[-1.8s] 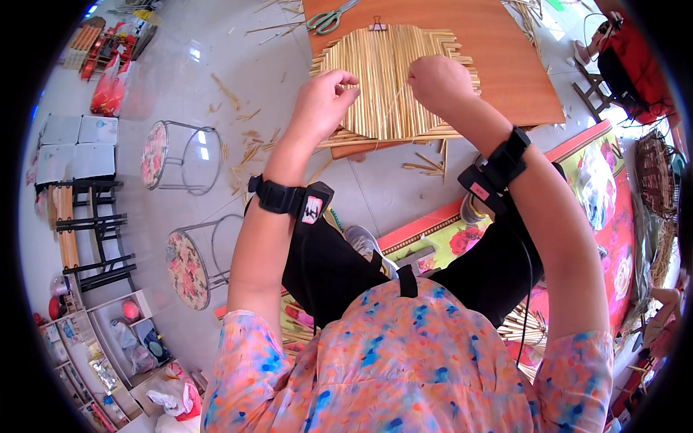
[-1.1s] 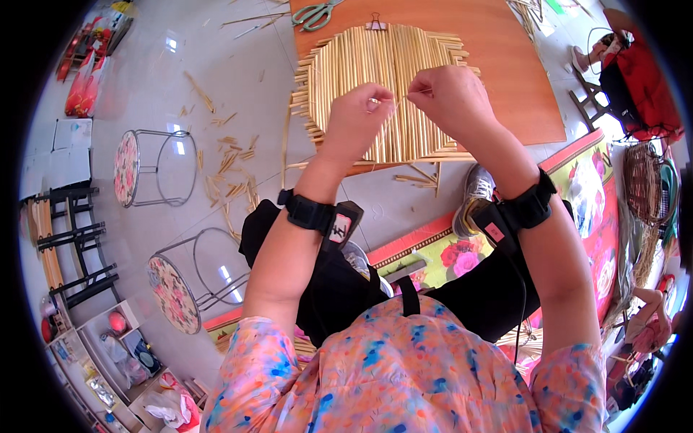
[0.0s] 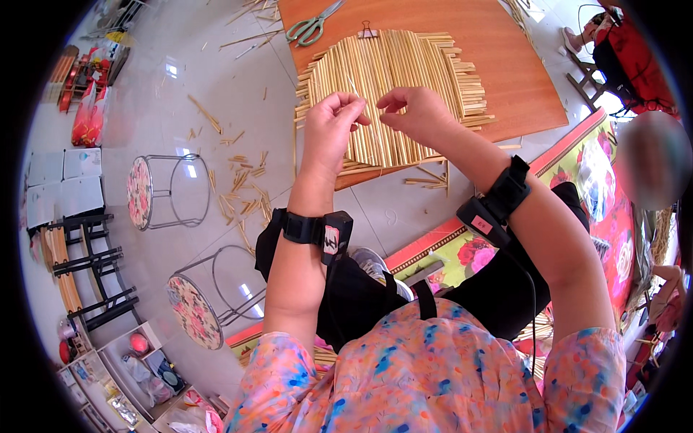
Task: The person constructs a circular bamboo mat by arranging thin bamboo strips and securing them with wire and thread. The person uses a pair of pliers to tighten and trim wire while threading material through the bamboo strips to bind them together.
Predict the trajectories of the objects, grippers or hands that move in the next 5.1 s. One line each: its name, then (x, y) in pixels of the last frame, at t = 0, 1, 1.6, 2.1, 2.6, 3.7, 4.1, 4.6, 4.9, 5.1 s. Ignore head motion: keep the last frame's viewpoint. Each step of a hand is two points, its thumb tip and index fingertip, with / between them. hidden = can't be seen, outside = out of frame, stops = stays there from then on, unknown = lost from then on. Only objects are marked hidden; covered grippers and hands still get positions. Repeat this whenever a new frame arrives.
thin white thread: (374, 111) (379, 114) (376, 110) (375, 111) (377, 115) (381, 124) (381, 134) (390, 141) (384, 135) (380, 137)
left hand: (359, 101)/(364, 105) (369, 108)/(369, 111) (372, 107)/(371, 112) (373, 107)/(373, 112) (374, 109)/(372, 113) (376, 117)/(373, 122) (372, 122)/(367, 126) (371, 126)/(366, 129) (374, 129)/(370, 133) (377, 130)/(375, 134)
right hand: (386, 116)/(384, 107) (390, 114)/(392, 115) (383, 112)/(387, 115) (381, 114)/(387, 117) (381, 113)/(389, 119) (397, 110)/(391, 116) (393, 135)/(404, 139) (420, 125)/(404, 121) (389, 114)/(385, 101) (375, 127)/(373, 104)

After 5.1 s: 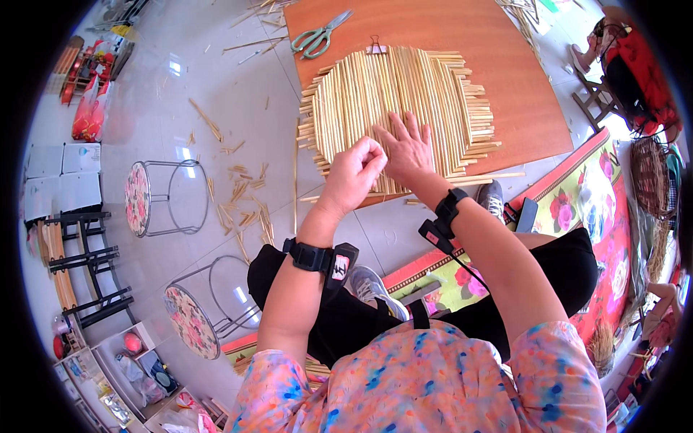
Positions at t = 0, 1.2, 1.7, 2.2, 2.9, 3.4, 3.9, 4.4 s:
thin white thread: (387, 166) (374, 148) (394, 165) (396, 168) (392, 171) (385, 170) (385, 164) (381, 172)
left hand: (384, 158)/(381, 162) (375, 141)/(373, 146) (390, 154)/(384, 161) (390, 161)/(385, 163) (387, 162)/(384, 163) (379, 161)/(376, 163) (380, 154)/(382, 156) (360, 139)/(363, 147)
right hand: (381, 150)/(380, 125) (377, 156)/(380, 134) (423, 141)/(408, 158) (412, 148)/(418, 165) (455, 225)/(457, 189) (397, 179)/(393, 153) (392, 193)/(390, 160) (396, 195)/(391, 160)

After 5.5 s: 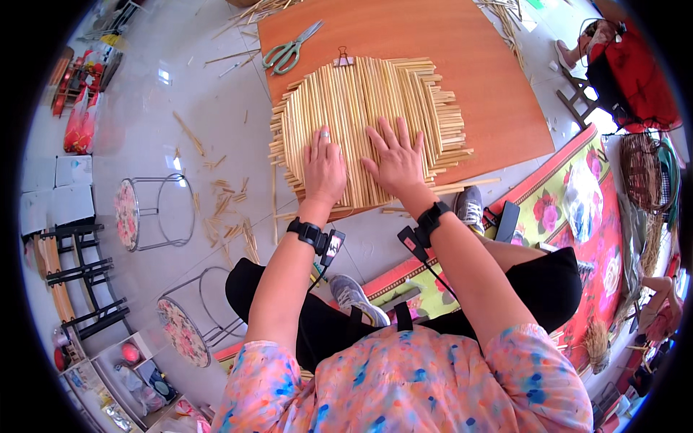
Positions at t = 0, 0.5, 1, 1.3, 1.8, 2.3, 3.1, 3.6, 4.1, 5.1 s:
bunch of long bamboo strips: (440, 189) (440, 189) (440, 189) (398, 198) (392, 194) stops
thin white thread: hidden hidden hidden hidden (342, 196) (336, 217) (354, 214) (334, 207) hidden hidden
left hand: (339, 154)/(336, 150) (323, 145)/(320, 144) (327, 150)/(324, 146) (347, 169)/(343, 168) (343, 197)/(338, 199) (323, 190)/(325, 195) (351, 202)/(349, 205) (341, 210)/(340, 214) (329, 214)/(329, 214) (366, 175)/(362, 157)
right hand: (367, 157)/(374, 127) (365, 147)/(372, 119) (376, 148)/(384, 118) (433, 184)/(447, 179) (403, 178)/(402, 189) (397, 175)/(400, 182) (400, 178)/(407, 187) (400, 177)/(404, 189) (416, 181)/(418, 191) (423, 179)/(424, 190)

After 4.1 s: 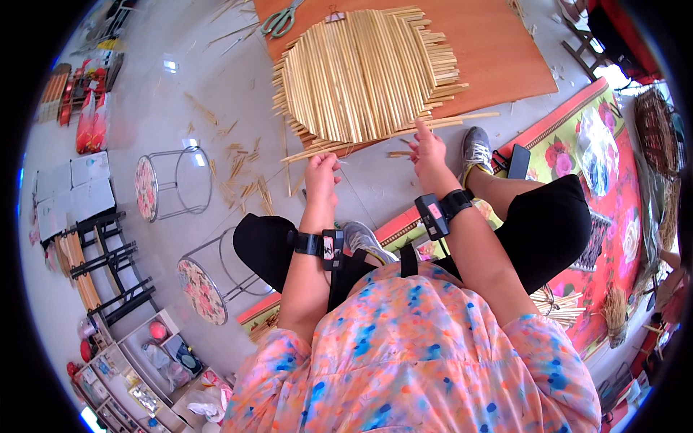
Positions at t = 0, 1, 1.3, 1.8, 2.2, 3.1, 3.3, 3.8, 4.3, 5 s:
bunch of long bamboo strips: (390, 134) (394, 135) (394, 135) (395, 141) (392, 143) (394, 144) (394, 144) (395, 144) (392, 143) (398, 147)
thin white thread: hidden hidden hidden hidden hidden (352, 120) (349, 130) (338, 132) (348, 105) (380, 118)
left hand: (333, 156)/(333, 156) (363, 114)/(358, 97) (379, 150)/(386, 114) (384, 150)/(388, 121) (389, 148)/(388, 120) (355, 102)/(352, 102) (347, 109)/(348, 106) (332, 113)/(335, 113) (347, 83)/(348, 81) (378, 140)/(376, 136)
right hand: (416, 120)/(421, 132) (424, 119)/(427, 131) (419, 118)/(422, 129) (414, 120)/(417, 127) (409, 125)/(415, 129) (403, 125)/(413, 131) (402, 124)/(413, 131) (402, 121)/(412, 129) (404, 123)/(411, 130) (409, 126)/(411, 130)

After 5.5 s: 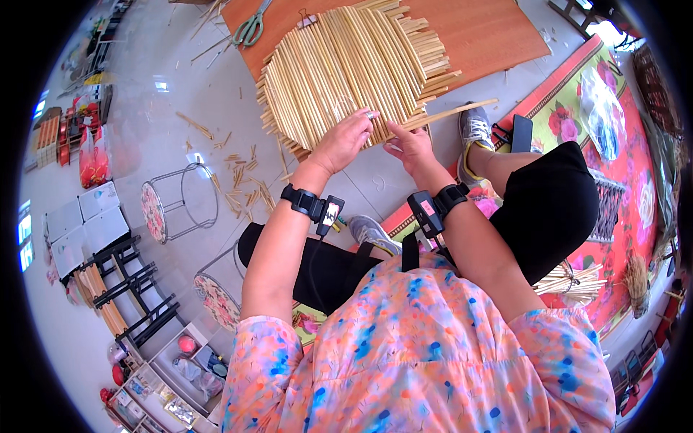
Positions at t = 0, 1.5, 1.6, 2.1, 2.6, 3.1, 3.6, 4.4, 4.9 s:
thin white thread: (360, 113) (349, 105) (350, 105) (352, 105) (361, 114) (359, 117) (351, 120) (365, 128) (367, 128)
left hand: (369, 133)/(365, 132) (367, 130)/(367, 128) (367, 130)/(367, 128) (368, 131)/(367, 129) (362, 120)/(355, 119) (356, 125)/(350, 122) (344, 107)/(342, 105) (355, 129)/(351, 131) (356, 128)/(350, 131)
right hand: (390, 122)/(396, 124) (375, 133)/(380, 129) (374, 134)/(379, 129) (371, 134)/(373, 132) stops

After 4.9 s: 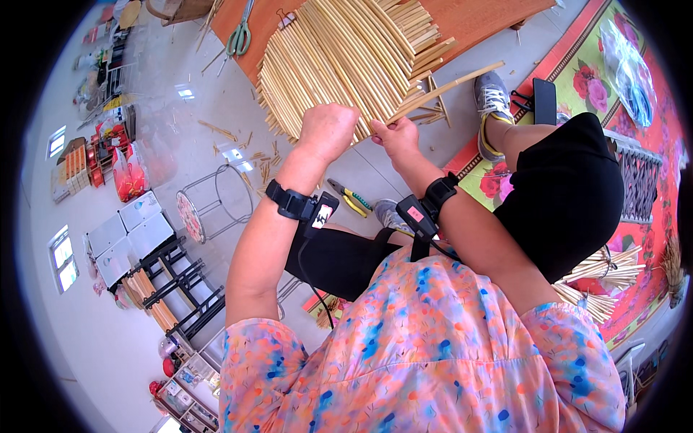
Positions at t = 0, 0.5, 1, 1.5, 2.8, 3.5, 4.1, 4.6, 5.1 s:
bunch of long bamboo strips: (389, 120) (390, 120) (390, 120) (390, 120) (410, 101) (381, 124) (393, 123) stops
left hand: (351, 119)/(346, 124) (353, 121)/(351, 122) (362, 117)/(358, 117) (372, 123)/(368, 120) (392, 118)/(391, 112) (384, 148)/(383, 142) (393, 126)/(393, 119) (396, 150)/(396, 140) (388, 137)/(394, 132)
right hand: (372, 120)/(376, 118) (372, 120)/(377, 117) (373, 121)/(377, 119) (372, 119)/(375, 120) (387, 108)/(382, 115) (382, 113)/(387, 113) (391, 113)/(393, 111) (394, 120)/(397, 117) (397, 117)/(398, 114)

